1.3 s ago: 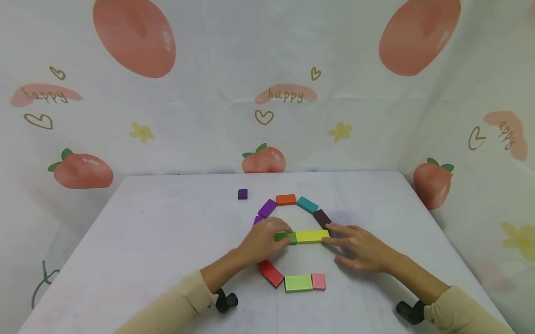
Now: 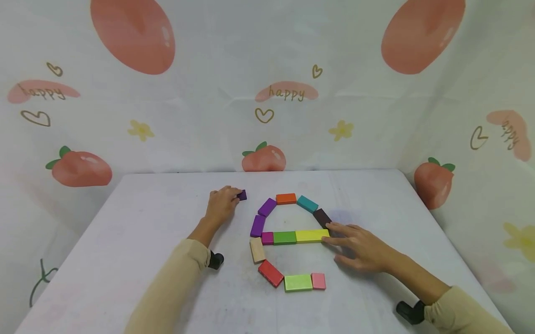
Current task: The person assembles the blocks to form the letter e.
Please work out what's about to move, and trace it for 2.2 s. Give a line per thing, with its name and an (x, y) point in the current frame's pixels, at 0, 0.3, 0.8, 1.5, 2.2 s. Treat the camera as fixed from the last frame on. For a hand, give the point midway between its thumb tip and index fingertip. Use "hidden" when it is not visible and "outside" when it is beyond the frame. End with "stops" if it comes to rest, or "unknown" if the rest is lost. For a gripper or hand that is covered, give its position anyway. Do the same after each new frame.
small dark purple block: (242, 195) (243, 196) (270, 206) (324, 259) (337, 279)
left hand: (237, 196) (238, 197) (266, 211) (322, 264) (335, 284)

